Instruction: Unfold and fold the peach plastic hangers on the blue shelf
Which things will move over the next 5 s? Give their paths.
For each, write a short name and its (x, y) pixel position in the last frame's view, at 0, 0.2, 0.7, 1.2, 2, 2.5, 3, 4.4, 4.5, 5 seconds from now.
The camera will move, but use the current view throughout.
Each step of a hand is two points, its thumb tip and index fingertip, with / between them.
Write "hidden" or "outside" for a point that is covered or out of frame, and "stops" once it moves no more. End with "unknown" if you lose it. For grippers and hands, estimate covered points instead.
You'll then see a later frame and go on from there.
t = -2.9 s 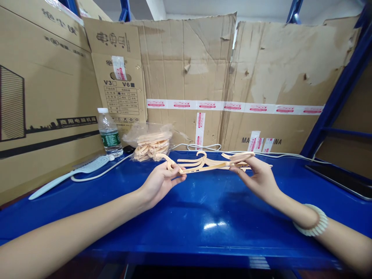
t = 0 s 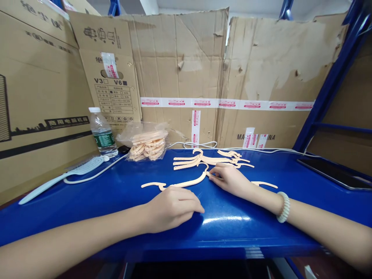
peach plastic hanger: (206, 174) (205, 170) (201, 166) stops
peach hanger end piece: (156, 185) (155, 184) (154, 178) stops
peach hanger end piece: (227, 154) (227, 154) (227, 154) (227, 154) (227, 154) (227, 154) (229, 154) (185, 171) (184, 170) (164, 154)
left hand: (194, 209)/(210, 217) (195, 213)/(208, 221) (195, 211)/(209, 219) (195, 209)/(201, 211) (195, 206)/(196, 211) (194, 202)/(194, 207) (189, 201)/(189, 211) (195, 175)/(189, 181) (194, 173)/(186, 180) (181, 163)/(175, 163)
right hand: (210, 175)/(210, 177) (208, 173)/(208, 175) (204, 168)/(205, 170) (212, 166)/(213, 167) (240, 150)/(238, 152) (234, 156)/(237, 157) (235, 156)/(238, 158) (205, 167)/(206, 170) (214, 161)/(214, 162) (218, 161)/(220, 163)

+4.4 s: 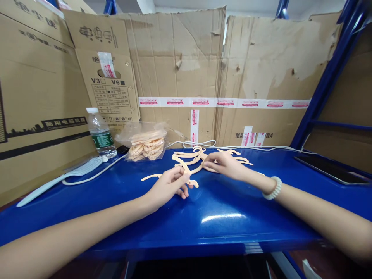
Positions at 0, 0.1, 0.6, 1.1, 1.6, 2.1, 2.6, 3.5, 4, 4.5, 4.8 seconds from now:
peach plastic hanger: (200, 157) (200, 157) (201, 154) (210, 146) (212, 147) (205, 152) (205, 146) (207, 171) (204, 168) stops
peach hanger end piece: (185, 170) (185, 169) (164, 153) (159, 154) (161, 154) (156, 153) (154, 155) (155, 181) stops
left hand: (195, 174)/(189, 180) (194, 172)/(186, 179) (181, 162)/(175, 162) (175, 157)/(170, 158) (173, 160)/(170, 159) (170, 161)/(165, 160) (168, 158)/(165, 157) (194, 206)/(194, 203) (194, 202)/(191, 196) (193, 201)/(193, 191) (194, 203)/(198, 192)
right hand: (205, 165)/(205, 169) (213, 160)/(213, 161) (218, 160)/(219, 161) (225, 156)/(224, 152) (224, 155)/(225, 152) (221, 158)/(222, 155) (221, 164)/(222, 162) (230, 179)/(227, 180) (225, 174)/(223, 175) (233, 165)/(231, 162) (233, 177)/(228, 172)

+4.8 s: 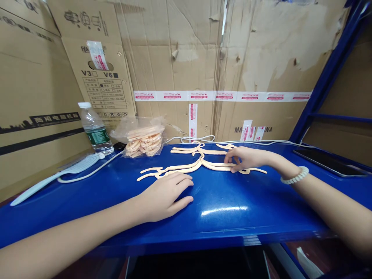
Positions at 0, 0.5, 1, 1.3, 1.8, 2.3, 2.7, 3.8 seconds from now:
left hand: (192, 198)/(196, 188) (192, 199)/(196, 188) (188, 187)/(189, 178) (169, 174)/(171, 163) (169, 173)/(173, 169) (158, 170)/(159, 169) (160, 169)/(157, 170) (157, 169)/(155, 169)
right hand: (232, 172)/(227, 166) (236, 169)/(232, 167) (236, 169)/(232, 168) (237, 170)/(233, 168) (240, 170)/(236, 167) (256, 175)/(243, 163) (255, 173)/(243, 164) (255, 168)/(250, 164)

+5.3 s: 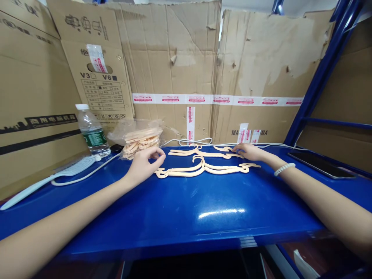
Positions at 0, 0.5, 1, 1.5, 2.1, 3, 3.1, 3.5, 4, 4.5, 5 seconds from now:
peach plastic hanger: (197, 152) (197, 152) (197, 152) (197, 152) (197, 152) (201, 141) (204, 142) (206, 145) (202, 150) (196, 147) (201, 141)
peach hanger end piece: (224, 149) (224, 149) (228, 147) (191, 160) (170, 159) (150, 149) (151, 149) (156, 150) (154, 153) (150, 156) (149, 157)
left hand: (165, 156)/(164, 158) (167, 156)/(163, 158) (169, 158)/(166, 159) (188, 183)/(191, 168) (180, 161)/(175, 167) (167, 154)/(162, 154) (168, 156)/(163, 156) (170, 159)/(165, 158) (167, 164)/(160, 161) (164, 166)/(159, 162) (178, 177)/(175, 181)
right hand: (240, 152)/(232, 152) (239, 153)/(230, 154) (234, 150)/(231, 151) (206, 161)/(209, 160) (218, 157)/(214, 154) (224, 153)/(223, 151) (225, 154)/(225, 152) (226, 155)/(227, 153) (224, 158)/(225, 155) (223, 162)/(223, 159) (231, 160)/(226, 158)

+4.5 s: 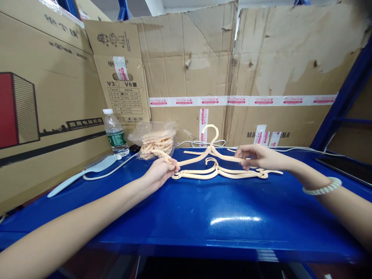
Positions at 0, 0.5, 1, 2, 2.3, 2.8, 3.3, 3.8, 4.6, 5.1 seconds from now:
peach plastic hanger: (210, 150) (217, 143) (216, 177) (221, 171) (220, 169) stops
peach hanger end piece: (165, 157) (166, 158) (159, 176) (166, 175) (166, 174) (167, 175) (169, 174) (171, 172) stops
left hand: (178, 167)/(174, 163) (192, 178)/(189, 183) (197, 194)/(196, 198) (200, 196)/(202, 191) (199, 195)/(202, 189) (202, 199)/(206, 193) (204, 204)/(211, 194) (204, 203)/(210, 193) (204, 200)/(209, 194) (203, 200)/(207, 195)
right hand: (239, 166)/(239, 162) (249, 164)/(243, 161) (253, 183)/(251, 181) (254, 179)/(254, 177) (254, 175)/(254, 173) (251, 170)/(249, 167) (237, 174)/(232, 166) (237, 175)/(232, 170) (237, 161)/(236, 162) (244, 149)/(246, 154)

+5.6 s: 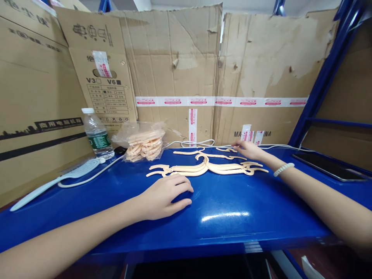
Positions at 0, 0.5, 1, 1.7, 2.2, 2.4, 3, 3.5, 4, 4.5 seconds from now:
peach plastic hanger: (199, 153) (199, 153) (199, 153) (199, 153) (200, 152) (200, 151) (208, 136) (210, 146) (205, 149) (201, 142)
peach hanger end piece: (226, 150) (228, 150) (230, 138) (177, 167) (169, 164) (163, 160) (153, 157) (158, 158) (153, 159) (149, 159)
left hand: (190, 201)/(195, 195) (190, 201)/(195, 196) (191, 200)/(197, 197) (189, 170)/(188, 176) (186, 168)/(181, 173) (184, 168)/(177, 170) (173, 161)/(169, 163) (172, 164)/(168, 164) (169, 167)/(163, 167) (168, 164)/(163, 163)
right hand: (234, 147)/(232, 148) (238, 152)/(233, 153) (234, 140)/(233, 142) (200, 164)/(202, 165) (221, 156)/(220, 158) (221, 155)/(221, 157) (232, 152)/(231, 148) (232, 156)/(233, 152) (228, 155)/(231, 152) (229, 156)/(229, 153)

